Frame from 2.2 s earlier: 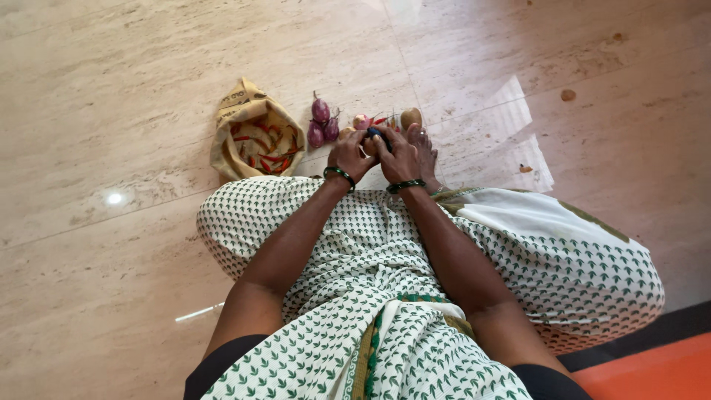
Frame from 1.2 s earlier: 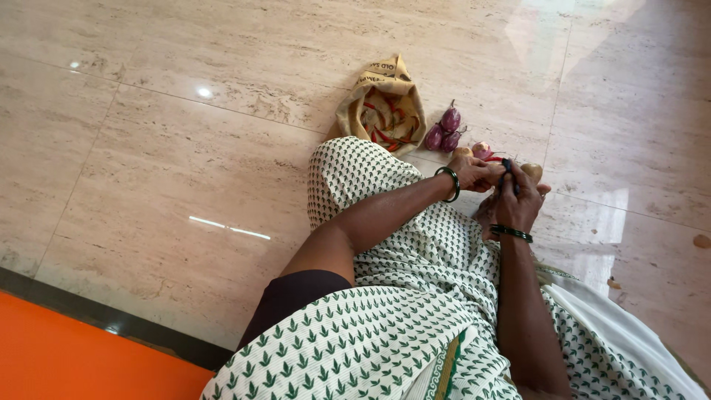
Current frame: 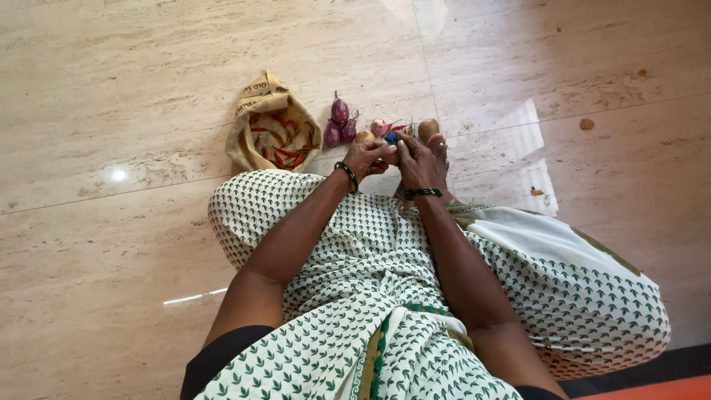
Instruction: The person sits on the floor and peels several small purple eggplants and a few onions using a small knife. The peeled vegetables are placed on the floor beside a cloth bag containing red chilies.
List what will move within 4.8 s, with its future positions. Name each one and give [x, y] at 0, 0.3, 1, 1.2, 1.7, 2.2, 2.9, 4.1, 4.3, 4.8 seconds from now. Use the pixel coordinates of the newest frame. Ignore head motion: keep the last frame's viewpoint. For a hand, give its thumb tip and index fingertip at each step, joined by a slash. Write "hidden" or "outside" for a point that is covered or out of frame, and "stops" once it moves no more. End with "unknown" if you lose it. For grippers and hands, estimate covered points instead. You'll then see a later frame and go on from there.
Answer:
small brown potato: [389, 153] [380, 149] [390, 155] [379, 149] [382, 149] [384, 148] [371, 146] [380, 146] [390, 154] [388, 152]
left hand: [391, 147]/[392, 149] [380, 139]/[382, 142] [388, 147]/[388, 146] [376, 137]/[379, 138] [382, 140]/[380, 143] [380, 136]/[378, 135] [370, 133]/[370, 136] [378, 135]/[380, 141] [388, 145]/[390, 143] [387, 142]/[389, 145]
right hand: [400, 143]/[397, 130] [393, 143]/[393, 129] [400, 138]/[396, 129] [391, 145]/[391, 129] [392, 142]/[392, 128] [394, 142]/[394, 130] [384, 150]/[385, 132] [393, 137]/[392, 121] [400, 135]/[396, 128] [402, 132]/[398, 134]

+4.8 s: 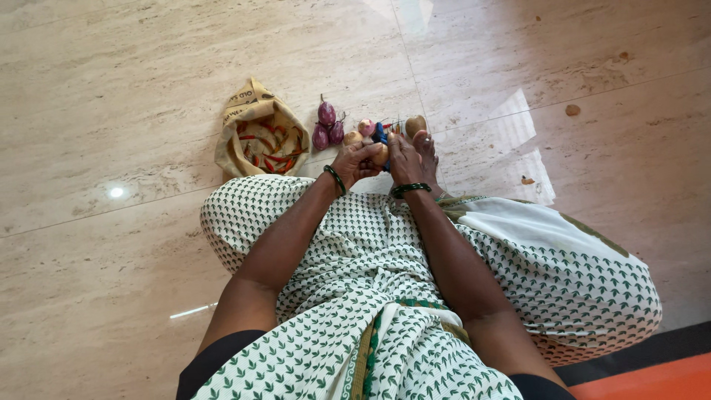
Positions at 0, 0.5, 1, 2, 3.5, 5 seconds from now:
blue peeler: [381, 134] [381, 134] [377, 134] [365, 138] [380, 140] [379, 138]
small brown potato: [379, 154] [380, 154] [375, 153] [361, 148] [381, 162] [382, 159]
left hand: [377, 145]/[379, 148] [378, 143]/[379, 147] [372, 140]/[375, 146] [361, 133]/[367, 139] [382, 150]/[380, 152] [382, 149]/[384, 150]
right hand: [390, 134]/[387, 136] [389, 140]/[386, 134] [382, 140]/[380, 128] [374, 150]/[370, 130] [391, 138]/[389, 145] [390, 135]/[386, 135]

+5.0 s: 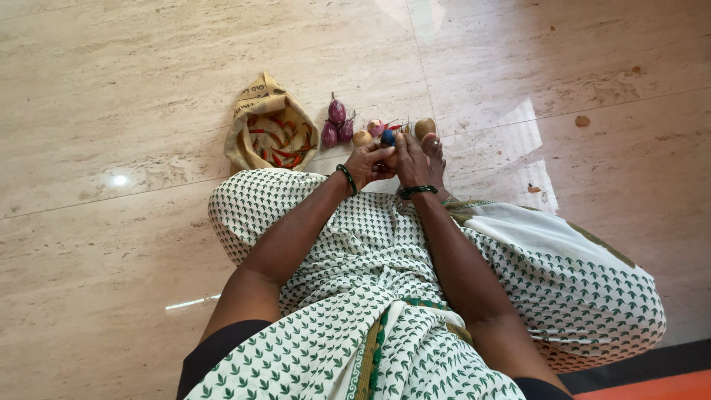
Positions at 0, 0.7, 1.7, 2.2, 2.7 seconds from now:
blue peeler: [388, 138] [385, 141] [375, 132] [382, 140] [377, 127]
small brown potato: [390, 159] [389, 162] [376, 151] [388, 162] [373, 151]
left hand: [391, 149]/[393, 149] [391, 152]/[395, 153] [375, 138]/[380, 140] [391, 156]/[390, 153] [372, 138]/[376, 137]
right hand: [399, 135]/[395, 136] [399, 138]/[395, 137] [384, 144]/[382, 125] [397, 140]/[393, 139] [379, 147]/[380, 130]

